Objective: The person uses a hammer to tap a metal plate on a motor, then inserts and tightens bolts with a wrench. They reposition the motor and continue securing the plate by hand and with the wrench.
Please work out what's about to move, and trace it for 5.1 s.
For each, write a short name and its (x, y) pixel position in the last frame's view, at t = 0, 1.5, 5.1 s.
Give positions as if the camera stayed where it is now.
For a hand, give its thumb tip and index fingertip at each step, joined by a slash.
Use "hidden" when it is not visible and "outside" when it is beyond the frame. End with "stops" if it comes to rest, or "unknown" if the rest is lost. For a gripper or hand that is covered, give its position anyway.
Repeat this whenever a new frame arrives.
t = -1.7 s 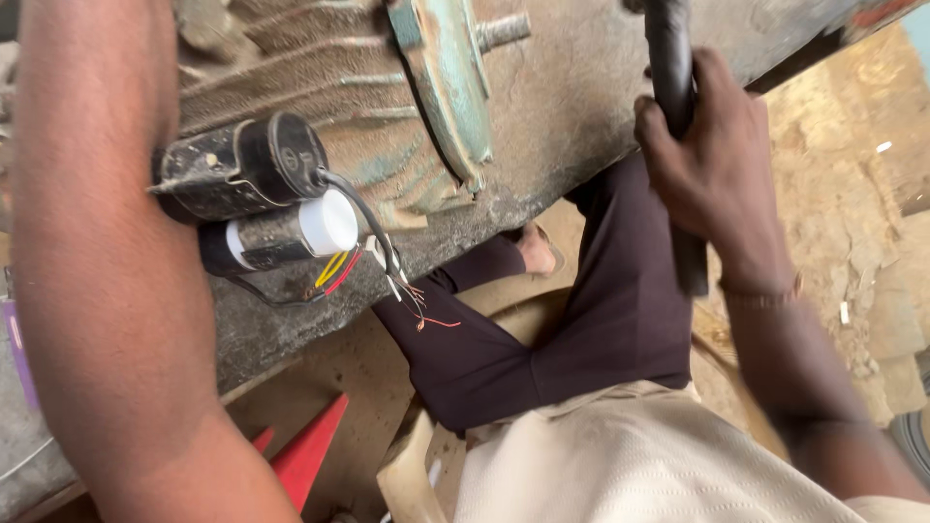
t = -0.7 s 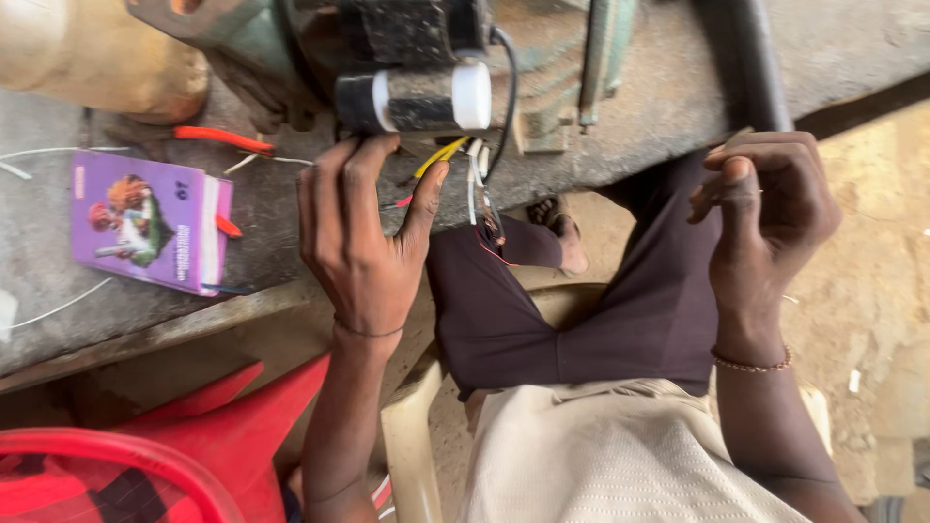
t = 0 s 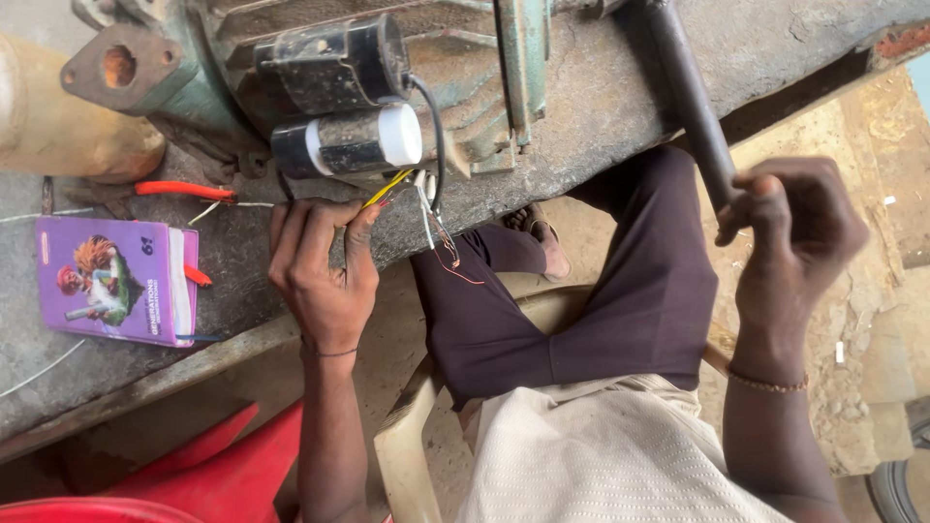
left hand: (367, 210)/(352, 214) (258, 157)/(266, 166) outside
right hand: (763, 175)/(743, 181) (903, 116)/(862, 32) outside

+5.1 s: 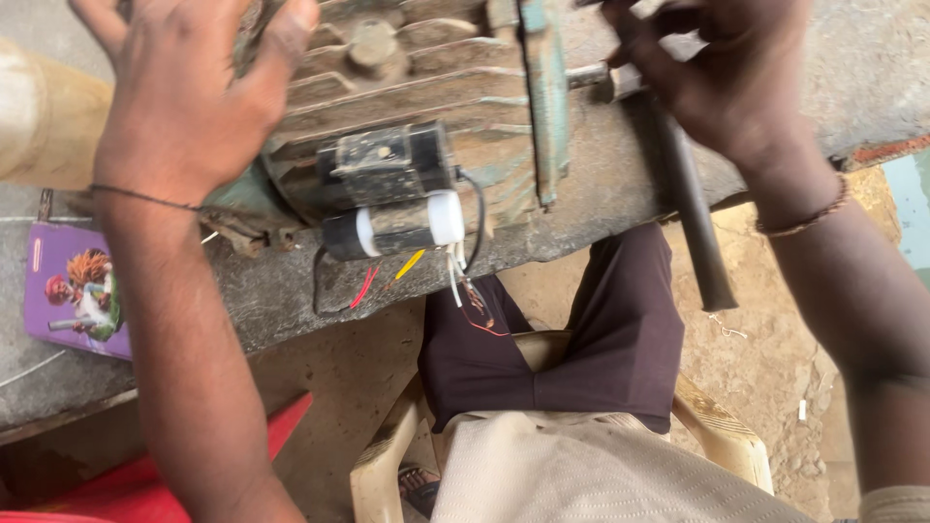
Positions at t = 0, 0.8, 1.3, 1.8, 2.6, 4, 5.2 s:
teal metal motor end plate: (546, 96) (546, 96) (546, 96) (545, 79) (543, 76) (534, 98) (534, 98)
small dark bolt: hidden (575, 6) (567, 7) outside outside (558, 11) (542, 20)
left hand: (284, 24)/(279, 2) (310, 15)/outside (322, 9)/outside (326, 6)/outside (320, 14)/outside (316, 19)/outside (305, 24)/outside
right hand: (623, 22)/outside (577, 2)/outside (582, 16)/(578, 1) (539, 93)/outside (542, 70)/outside (565, 1)/outside (551, 15)/(559, 11)

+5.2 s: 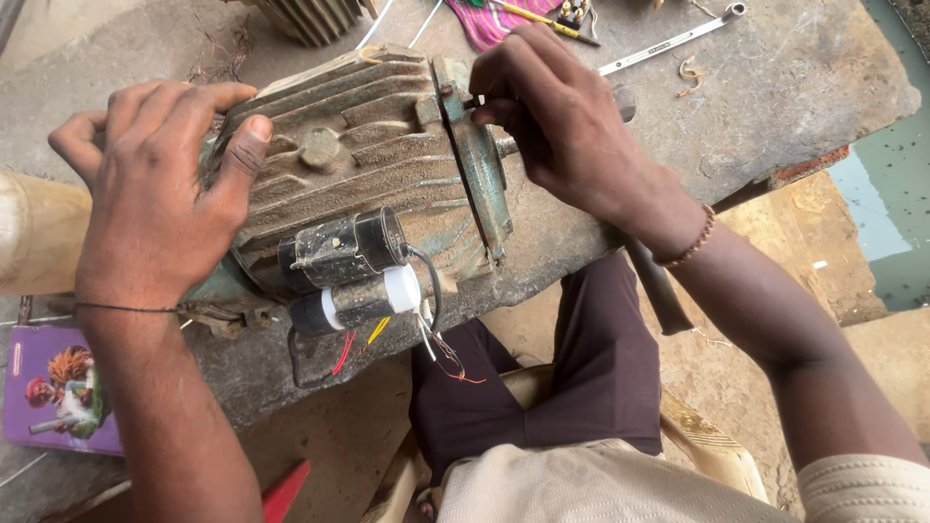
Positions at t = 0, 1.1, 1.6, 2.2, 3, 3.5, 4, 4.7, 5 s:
right hand: (480, 97)/(486, 94) (470, 116)/(476, 93) (481, 105)/(475, 86) (473, 102)/(475, 94) (476, 103)/(473, 91) (470, 113)/(474, 98) (481, 112)/(473, 97) (472, 115)/(472, 95) (469, 106)/(470, 96)

